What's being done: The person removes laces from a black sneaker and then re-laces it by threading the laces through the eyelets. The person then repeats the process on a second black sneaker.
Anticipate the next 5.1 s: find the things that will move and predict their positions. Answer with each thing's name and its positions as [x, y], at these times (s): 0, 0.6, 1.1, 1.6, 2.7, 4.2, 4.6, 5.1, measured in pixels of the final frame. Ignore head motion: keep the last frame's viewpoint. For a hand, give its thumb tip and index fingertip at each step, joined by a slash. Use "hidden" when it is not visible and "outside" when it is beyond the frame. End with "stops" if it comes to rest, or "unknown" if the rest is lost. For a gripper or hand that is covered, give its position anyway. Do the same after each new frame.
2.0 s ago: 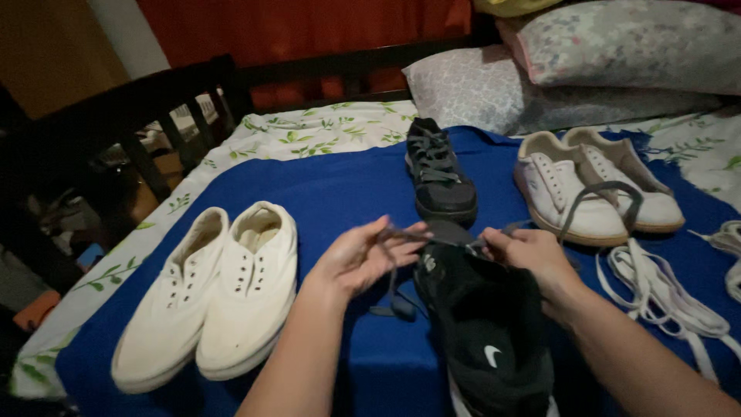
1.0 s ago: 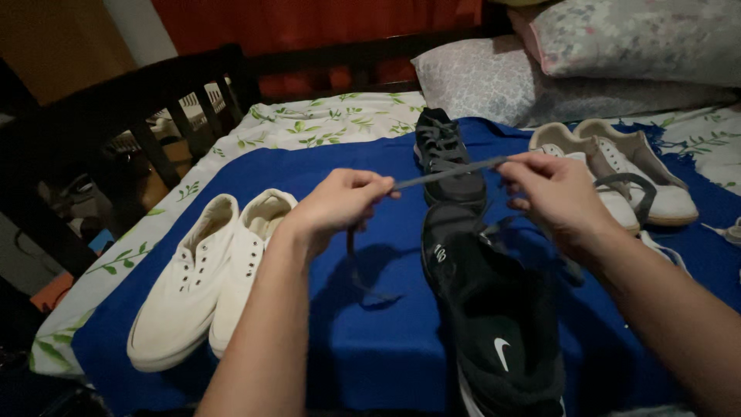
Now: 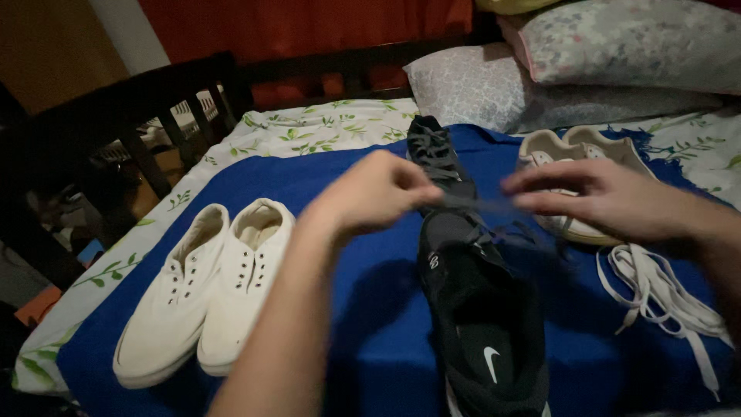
black sneaker with white swoosh insole: [480, 310] [479, 315] [476, 323] [479, 336] [480, 335] [528, 350] [528, 345] [524, 344]
dark gray shoelace: [486, 208] [491, 247] [570, 238] [533, 248] [493, 230] [520, 243] [528, 241] [526, 242]
left hand: [440, 196]/[436, 201] [452, 261]/[416, 252] [426, 256]/[424, 258] [457, 281]/[420, 254] [447, 276]/[429, 274] [499, 278]/[478, 288] [495, 272]/[483, 263] [476, 267]/[474, 271]
right hand: [517, 199]/[512, 193] [470, 218]/[468, 226] [447, 254]/[451, 257] [460, 269]/[463, 269] [468, 272]/[471, 281] [494, 277]/[490, 290] [505, 276]/[497, 288] [503, 279]/[499, 290]

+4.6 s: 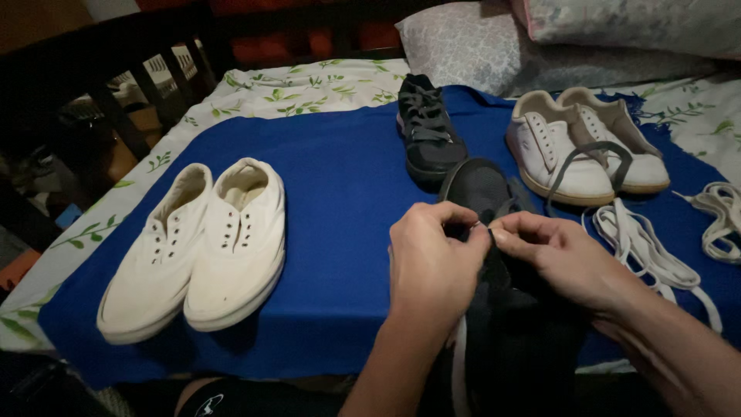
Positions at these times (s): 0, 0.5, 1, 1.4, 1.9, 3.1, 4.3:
black sneaker with white swoosh insole: [509, 295] [505, 297] [512, 296] [512, 297] [511, 299] [449, 293] [444, 295]
dark gray shoelace: [513, 197] [511, 198] [520, 199] [521, 200] [522, 202] [533, 207] [526, 208]
left hand: [480, 226]/[468, 218] [460, 223]/[458, 228] [469, 220]/[464, 226] [476, 229]/[465, 233] [467, 228]/[462, 232] [413, 232]/[418, 235] [412, 227]/[415, 231]
right hand: [489, 233]/[481, 245] [487, 235]/[482, 247] [498, 232]/[489, 244] [496, 235]/[484, 245] [487, 234]/[480, 246] [440, 235]/[442, 232] [436, 237]/[441, 234]

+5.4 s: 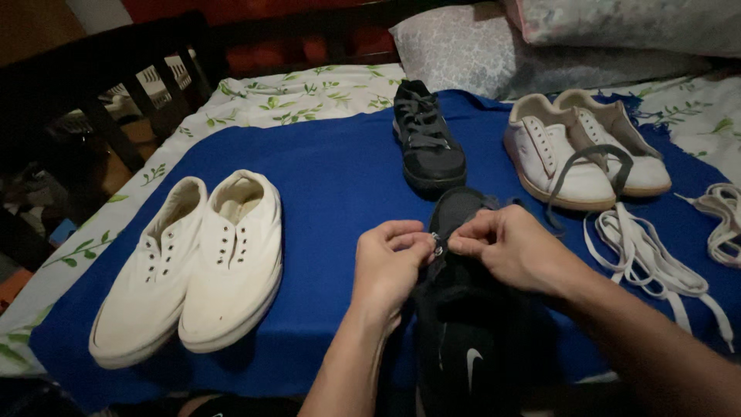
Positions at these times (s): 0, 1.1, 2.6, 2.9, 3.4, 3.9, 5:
black sneaker with white swoosh insole: [467, 307] [466, 302] [472, 295] [465, 299] [468, 296] [476, 293] [476, 298]
dark gray shoelace: [509, 205] [466, 243] [459, 229] [455, 232] [450, 229] [452, 229] [445, 227]
left hand: [430, 241]/[424, 225] [429, 229]/[433, 232] [363, 187]/[351, 200] [423, 223]/[430, 236] [398, 218]/[412, 232] [416, 218]/[422, 249] [390, 217]/[410, 222]
right hand: [452, 246]/[451, 248] [471, 265]/[480, 235] [496, 241]/[510, 247] [512, 217]/[507, 240] [484, 214]/[491, 231] [474, 211]/[487, 229] [480, 212]/[474, 221]

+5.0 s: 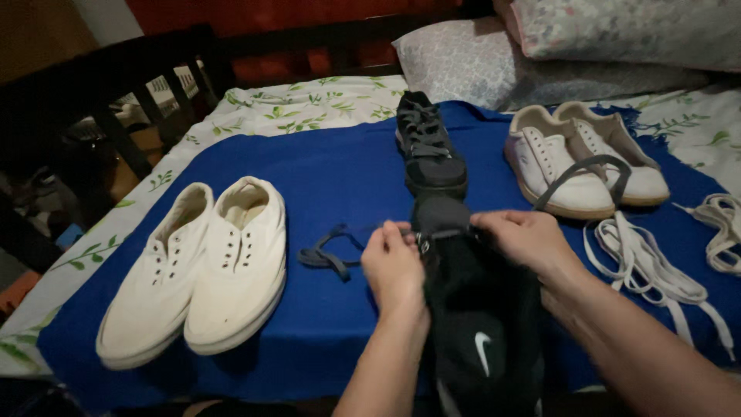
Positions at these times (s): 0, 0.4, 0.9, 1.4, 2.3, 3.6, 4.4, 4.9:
black sneaker with white swoosh insole: [475, 303] [463, 282] [463, 282] [463, 282] [463, 282] [463, 282] [462, 288] [454, 283]
dark gray shoelace: [445, 234] [444, 223] [441, 223] [474, 162] [427, 144] [396, 81] [417, 202] [390, 220]
left hand: [391, 223]/[411, 229] [378, 156]/[397, 165] [228, 51]/[235, 44] [460, 74]/[474, 84] [332, 161]/[347, 169] outside [414, 211]/[406, 240] [357, 199]/[358, 221]
right hand: [479, 219]/[473, 228] [474, 146]/[463, 151] outside/[631, 9] [495, 22]/[467, 36] [645, 28]/[625, 29] [463, 163]/[471, 171] [422, 230]/[438, 229] [422, 240]/[434, 240]

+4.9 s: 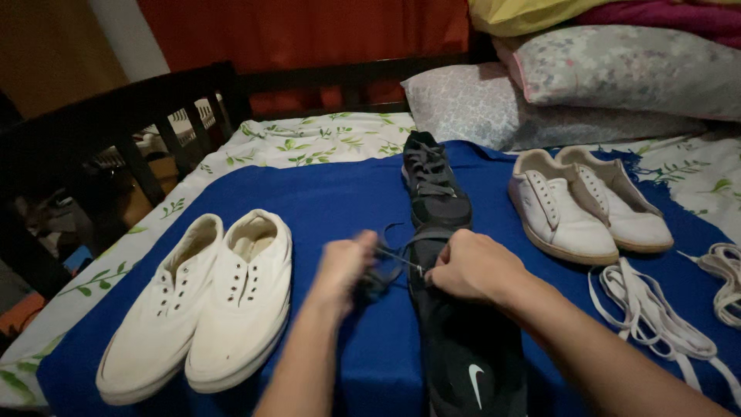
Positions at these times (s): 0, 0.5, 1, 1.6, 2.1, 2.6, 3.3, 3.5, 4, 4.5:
dark gray shoelace: [399, 257] [326, 180] [392, 98] [373, 132] [379, 148] [396, 159] [451, 89] [466, 91] [436, 118] [432, 142]
left hand: [368, 236]/[368, 257] [369, 56]/[362, 98] outside/[465, 34] [449, 55]/[427, 73] [458, 107]/[452, 125] [473, 95]/[463, 111] outside outside [470, 54]/[453, 77] [463, 60]/[465, 79]
right hand: [432, 280]/[444, 279] [488, 159]/[488, 168] outside/[494, 28] [516, 113]/[499, 123] [524, 84]/[504, 97] [489, 82]/[490, 99] [538, 122]/[539, 127] [484, 163]/[477, 185] [461, 246]/[472, 251] [479, 248]/[486, 252]

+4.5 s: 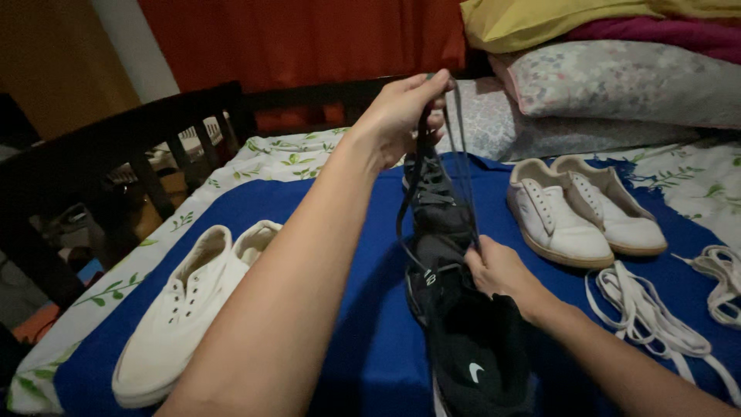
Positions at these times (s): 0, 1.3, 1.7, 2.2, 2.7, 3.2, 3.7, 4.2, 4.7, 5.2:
black sneaker with white swoosh insole: [468, 327] [471, 338] [463, 326] [446, 321] [447, 319] [451, 327] [459, 328] [452, 329] [456, 328] [450, 333]
dark gray shoelace: [421, 151] [475, 251] [466, 243] [417, 100] [424, 116] [432, 257] [439, 257] [461, 256] [443, 258] [419, 264]
left hand: [446, 75]/[449, 91] [484, 277]/[462, 243] [469, 269]/[452, 245] outside/[451, 7] [458, 20]/[451, 50] [313, 230]/[306, 238] [418, 257]/[413, 263] [391, 251]/[382, 256] [428, 264]/[424, 276] [417, 267]/[392, 277]
right hand: [471, 251]/[478, 255] [493, 260]/[488, 274] [490, 239]/[487, 255] [505, 182]/[501, 204] [527, 189]/[529, 207] [522, 221]/[527, 229] [495, 235]/[484, 242] [647, 213]/[612, 213] [461, 241]/[487, 266] [453, 318]/[447, 282]

